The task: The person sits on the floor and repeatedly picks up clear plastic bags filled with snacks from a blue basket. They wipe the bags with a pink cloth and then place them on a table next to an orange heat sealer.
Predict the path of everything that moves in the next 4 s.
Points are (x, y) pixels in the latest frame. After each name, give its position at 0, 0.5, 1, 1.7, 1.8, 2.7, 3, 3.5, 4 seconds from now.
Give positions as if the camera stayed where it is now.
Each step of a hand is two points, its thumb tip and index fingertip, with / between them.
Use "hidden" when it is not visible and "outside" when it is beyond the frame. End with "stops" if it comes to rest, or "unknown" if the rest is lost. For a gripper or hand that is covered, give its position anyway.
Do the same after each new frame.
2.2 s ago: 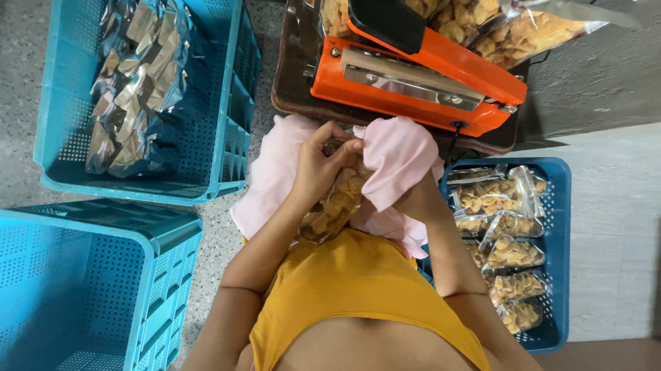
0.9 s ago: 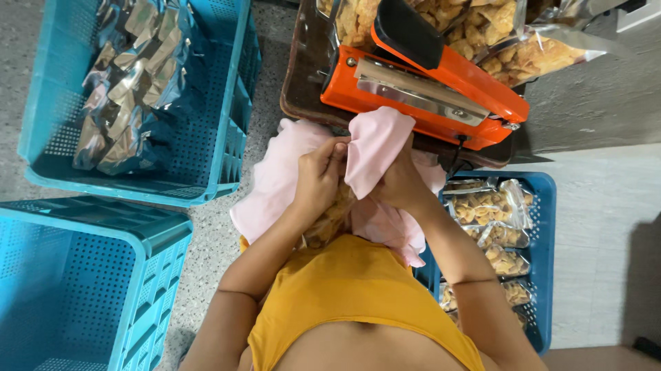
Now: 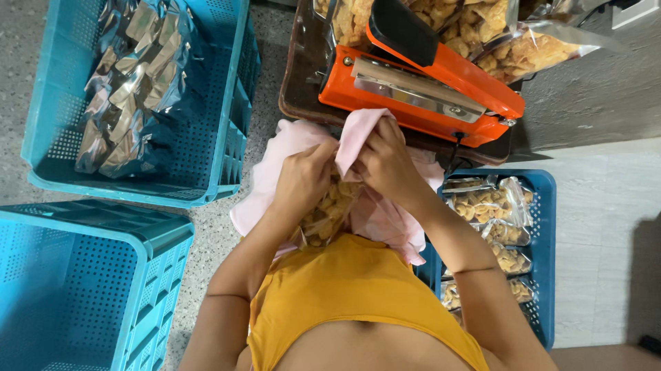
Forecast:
pink wiping cloth: (364, 139) (360, 144) (384, 150) (356, 147) (353, 146) (369, 175) (397, 187) (361, 166) (355, 173)
clear foil-backed snack bag: (330, 204) (333, 206) (327, 182) (341, 202) (340, 204) (286, 131) (309, 127) (331, 150) (312, 139)
left hand: (327, 159)/(335, 150) (331, 163)/(338, 156) (319, 129)/(301, 116) (371, 216)/(334, 144) (369, 222)/(329, 154) (255, 158)/(273, 126) (262, 115)/(286, 99) (326, 180)/(320, 135) (301, 182)/(300, 126)
right hand: (354, 165)/(350, 145) (348, 166)/(349, 145) (376, 145)/(377, 134) (340, 176)/(347, 141) (343, 180)/(346, 145) (328, 205)/(331, 170) (361, 182)/(367, 154) (336, 190)/(340, 162) (311, 205)/(315, 180)

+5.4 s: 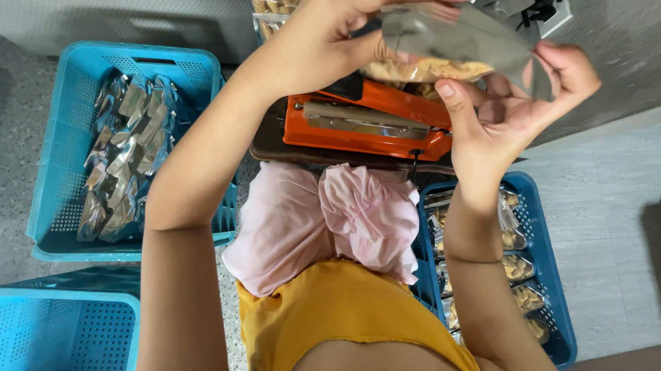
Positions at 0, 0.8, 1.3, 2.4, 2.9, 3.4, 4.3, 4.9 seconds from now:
pink wiping cloth: (367, 216) (367, 216) (367, 216) (351, 198) (356, 222) (373, 198) (357, 179) (355, 184)
clear foil-backed snack bag: (454, 49) (395, 47) (374, 56) stops
clear foil-backed snack bag: hidden hidden hidden (163, 173) (265, 206) (313, 231) (303, 225) (295, 223)
left hand: (409, 51)/(435, 13) (350, 26)/(374, 10) (144, 131)/(123, 125) (161, 154)/(159, 160) (289, 226)/(280, 216) (329, 196)/(320, 189) (312, 185)/(317, 175) (288, 175)/(304, 172)
right hand: (444, 88)/(540, 63) (407, 53)/(416, 44) (398, 195)/(402, 203) (351, 207)/(349, 184) (324, 232)/(320, 208) (349, 207)/(351, 192) (319, 182)/(317, 171) (311, 203)/(324, 184)

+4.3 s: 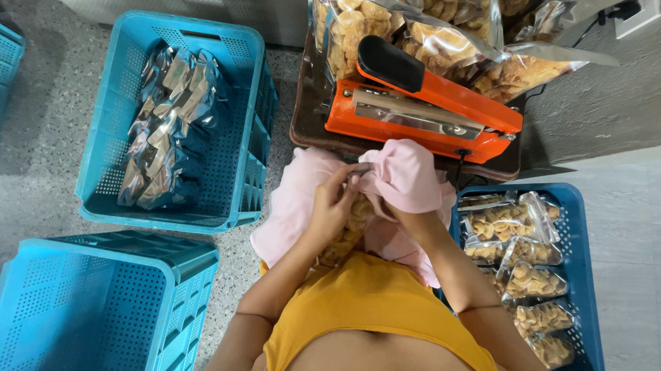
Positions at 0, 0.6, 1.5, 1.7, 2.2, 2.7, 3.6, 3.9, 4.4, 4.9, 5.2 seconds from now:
pink wiping cloth: (405, 177) (403, 183) (385, 178) (376, 173) (393, 180) (418, 190) (385, 198) (386, 207) (384, 222) (372, 193) (364, 209)
clear foil-backed snack bag: (346, 218) (339, 215) (338, 232) (333, 226) (338, 231) (353, 194) (346, 171) (319, 154) (325, 159) (337, 174) (329, 169)
left hand: (358, 179)/(363, 168) (335, 166)/(350, 164) (346, 180)/(349, 171) (329, 170)/(334, 167) (350, 183)/(354, 177) (352, 188)/(327, 158) (352, 232)/(337, 180) (319, 198)/(327, 175) (303, 170)/(311, 148) (332, 214)/(334, 183) (301, 195)/(324, 174)
right hand: (369, 177)/(369, 165) (359, 198)/(375, 180) (350, 187)/(366, 178) (342, 182)/(355, 172) (362, 179)/(360, 165) (409, 182)/(401, 166) (358, 207)/(355, 187) (357, 226)/(351, 207) (362, 223)/(354, 201) (350, 204)/(347, 179) (330, 235)/(322, 210)

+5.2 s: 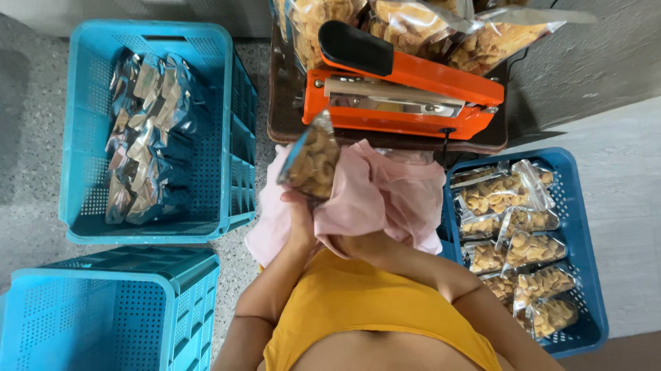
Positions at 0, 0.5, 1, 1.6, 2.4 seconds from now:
pink wiping cloth: (356, 196) (363, 191) (414, 204) stops
clear foil-backed snack bag: (312, 161) (309, 152) (398, 175) (645, 102) (563, 34)
left hand: (287, 190)/(310, 165) (285, 180)/(310, 153) (377, 149)/(411, 156) (622, 101)/(638, 61) (560, 15)/outside
right hand: (318, 229)/(308, 205) (330, 215)/(323, 188) (453, 234)/(446, 203) (584, 124)/(623, 98) (523, 74)/(579, 30)

